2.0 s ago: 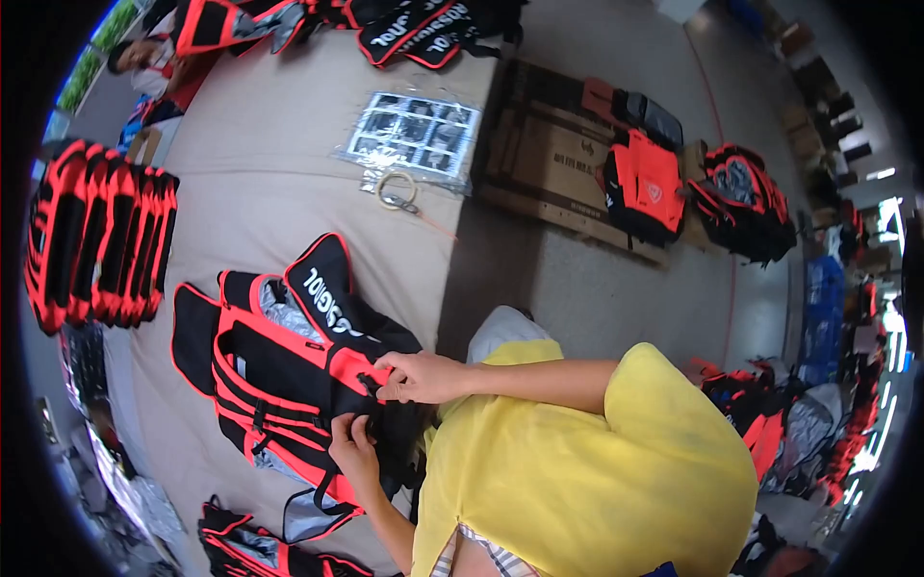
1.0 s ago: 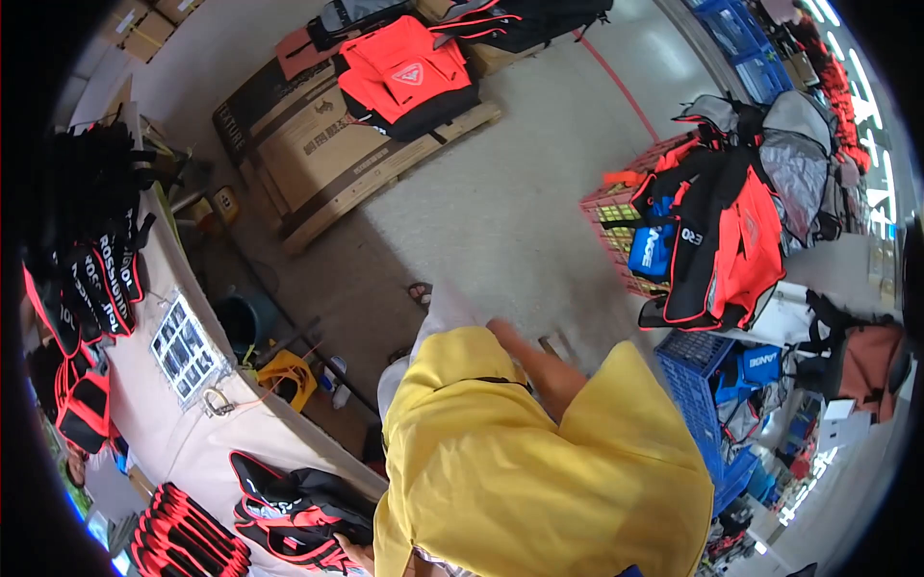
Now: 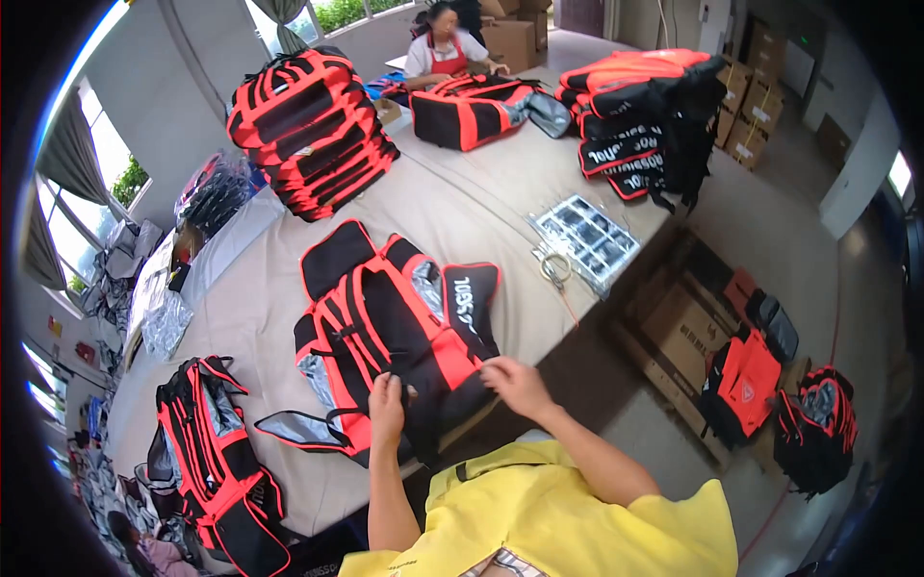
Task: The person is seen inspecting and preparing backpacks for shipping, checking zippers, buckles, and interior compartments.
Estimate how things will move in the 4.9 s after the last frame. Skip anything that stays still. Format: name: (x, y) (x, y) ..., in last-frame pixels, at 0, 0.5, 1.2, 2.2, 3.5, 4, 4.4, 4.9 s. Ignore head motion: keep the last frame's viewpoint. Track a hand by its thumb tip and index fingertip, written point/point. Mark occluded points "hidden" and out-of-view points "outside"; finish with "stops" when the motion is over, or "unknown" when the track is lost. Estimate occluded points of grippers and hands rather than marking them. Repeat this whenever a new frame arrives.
red and black backpack: (387, 343) (370, 337) (385, 313) (389, 319) (380, 330) stops
left hand: (394, 377)/(402, 378) (426, 376)/(430, 371) (438, 357)/(435, 354) (443, 366)/(440, 366) (442, 405)/(434, 387) (430, 406)/(418, 394) (449, 401)/(439, 396) (449, 397)/(443, 397)
right hand: (489, 371)/(486, 365) (435, 379)/(440, 363) (445, 359)/(450, 348) (452, 365)/(452, 358) (460, 369)/(458, 365) (466, 378)/(467, 376) (468, 390)/(463, 384) (454, 379)/(450, 384)

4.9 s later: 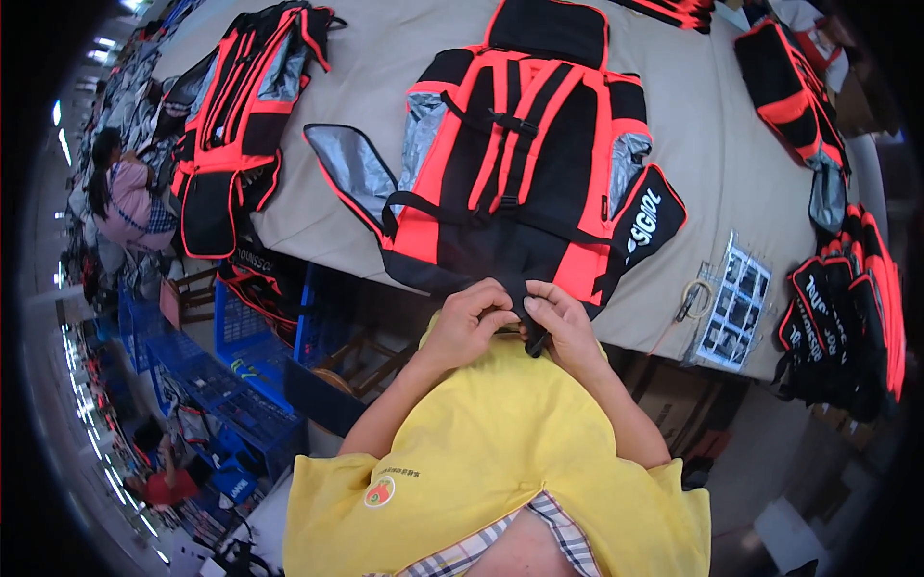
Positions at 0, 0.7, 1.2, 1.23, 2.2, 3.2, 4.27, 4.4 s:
red and black backpack: (520, 162) (463, 193) (479, 195) (480, 193) (496, 195) (479, 197) (458, 214) (450, 219)
left hand: (510, 316)/(505, 309) (494, 299)/(485, 304) (474, 340)/(478, 340) (472, 341)/(477, 340) (492, 341)/(494, 352) (456, 341)/(467, 343) (466, 309)/(474, 332) (459, 304)/(465, 329)
right hand: (533, 299)/(524, 291) (480, 296)/(475, 294) (472, 302)/(478, 308) (474, 300)/(479, 306) (503, 309)/(506, 311) (462, 302)/(465, 323) (452, 275)/(470, 293) (450, 260)/(471, 282)

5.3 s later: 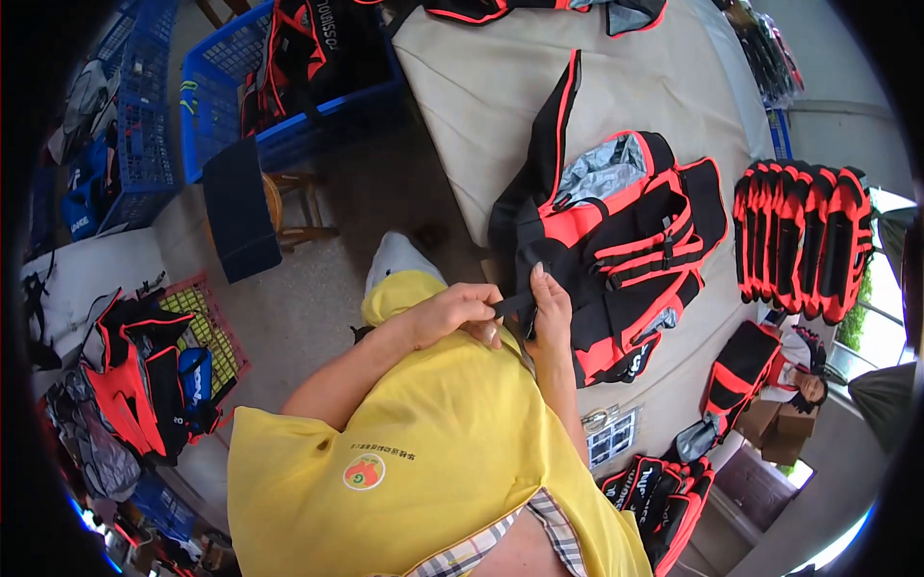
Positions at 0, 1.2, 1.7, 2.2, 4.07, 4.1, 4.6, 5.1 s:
red and black backpack: (614, 257) (633, 266) (652, 264) (645, 276) (646, 259) (646, 258) (634, 254) (642, 274)
left hand: (492, 313)/(495, 321) (513, 336)/(531, 334) (538, 327)/(567, 295) (527, 310)/(526, 322) (517, 315)/(542, 310) (517, 313)/(541, 308) (516, 193)/(520, 201) (521, 245)/(526, 246)
right hand: (540, 266)/(526, 284) (544, 286)/(521, 299) (558, 314)/(598, 290) (524, 325)/(538, 306) (542, 349)/(561, 336) (542, 347)/(562, 335) (560, 309)/(579, 288) (541, 241)/(544, 219)

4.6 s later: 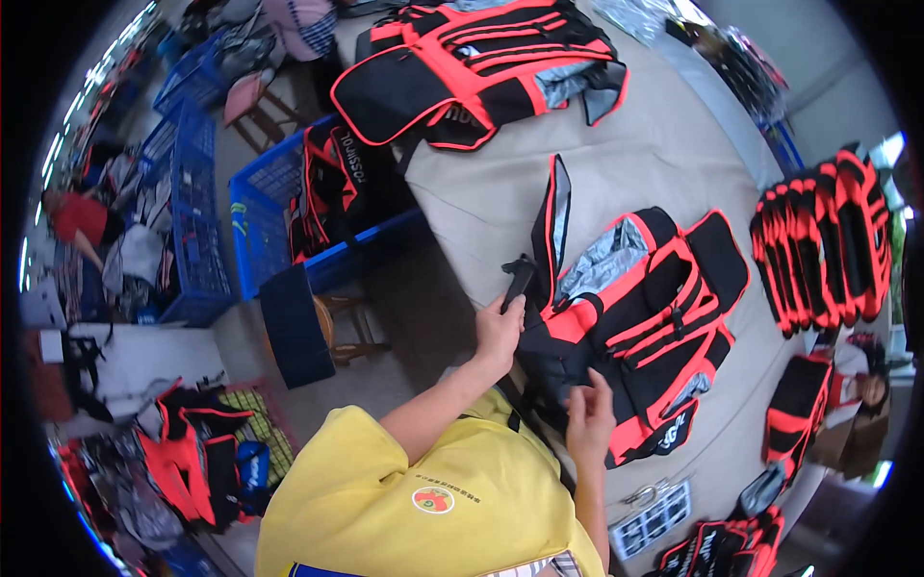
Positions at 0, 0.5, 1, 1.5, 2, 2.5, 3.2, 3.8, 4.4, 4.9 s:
red and black backpack: (638, 329) (642, 348) (639, 346) (641, 322) (623, 312) (619, 298) (633, 303) (631, 305) (620, 290) (630, 307)
left hand: (521, 298)/(526, 305) (529, 344)/(535, 344) (543, 343)/(546, 349) (554, 336)/(555, 348) (559, 345)/(560, 339) (562, 340)/(562, 335) (572, 358)/(577, 357) (574, 354)/(560, 373) (564, 353)/(561, 359) (574, 375)/(567, 370)
right hand: (576, 394)/(591, 372) (539, 339)/(539, 320) (557, 338)/(559, 328) (554, 346)/(562, 342) (562, 369)/(564, 361) (563, 358)/(560, 362) (585, 348)/(580, 365) (565, 355)/(563, 373) (559, 348)/(559, 354) (571, 377)/(573, 381)

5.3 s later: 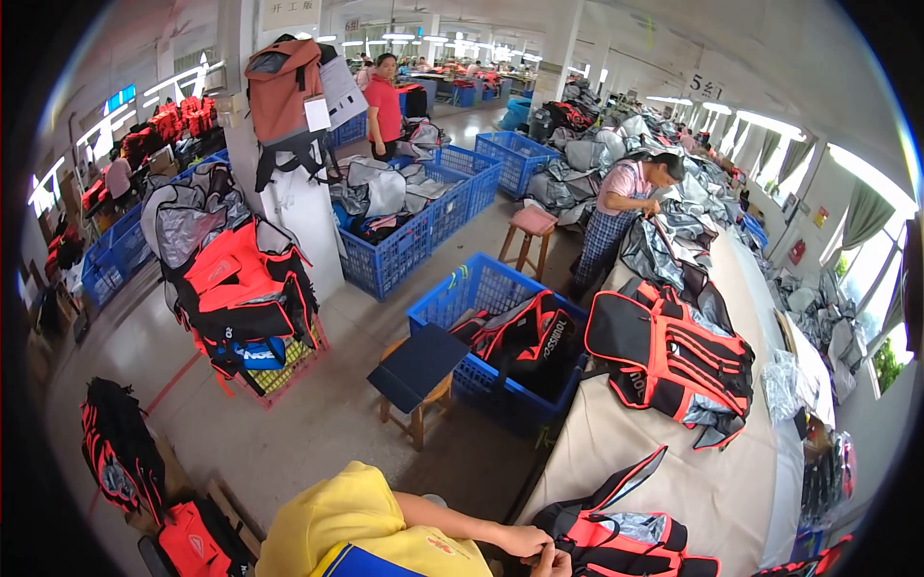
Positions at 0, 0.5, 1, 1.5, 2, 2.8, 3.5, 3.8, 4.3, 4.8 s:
red and black backpack: (624, 548) (626, 550) (627, 549) outside outside outside outside outside outside outside
left hand: (544, 548)/(540, 554) (549, 554)/(543, 558) (555, 553)/(551, 559) (542, 569)/(539, 570) (541, 552)/(539, 558) (532, 569)/(538, 565) outside outside outside outside
right hand: (553, 542)/(546, 549) (565, 544)/(557, 554) (562, 544)/(557, 552) (550, 567)/(547, 575) (559, 574)/(590, 544) outside/(579, 552) outside outside outside outside

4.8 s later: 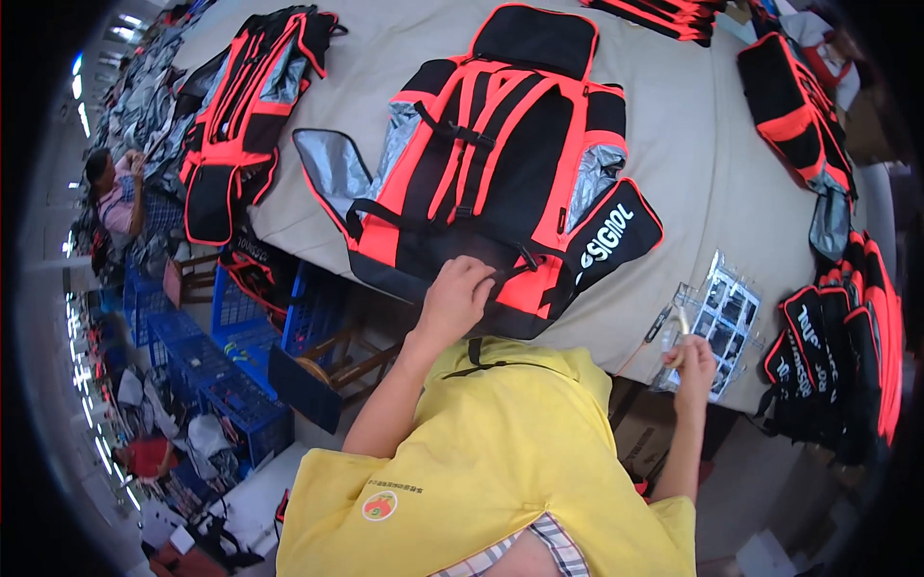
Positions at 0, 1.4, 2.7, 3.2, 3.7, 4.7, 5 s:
red and black backpack: (484, 180) (465, 182) (459, 177) (458, 181) (453, 182) (450, 181) (456, 173)
roll of masking tape: (681, 323) (506, 351) (492, 342) (491, 329) (483, 340) (467, 326) (457, 334)
left hand: (489, 283)/(489, 274) (470, 305)/(469, 290) (469, 314)/(462, 307) (474, 306)/(469, 298) (470, 313)/(466, 308) (463, 305)/(458, 289) (428, 282)/(426, 268)
right hand: (689, 339)/(681, 343) (533, 351)/(528, 353) (500, 339)/(503, 345) (492, 291)/(489, 311) (488, 302)/(485, 323) (474, 309)/(471, 316) (459, 326)/(470, 305)

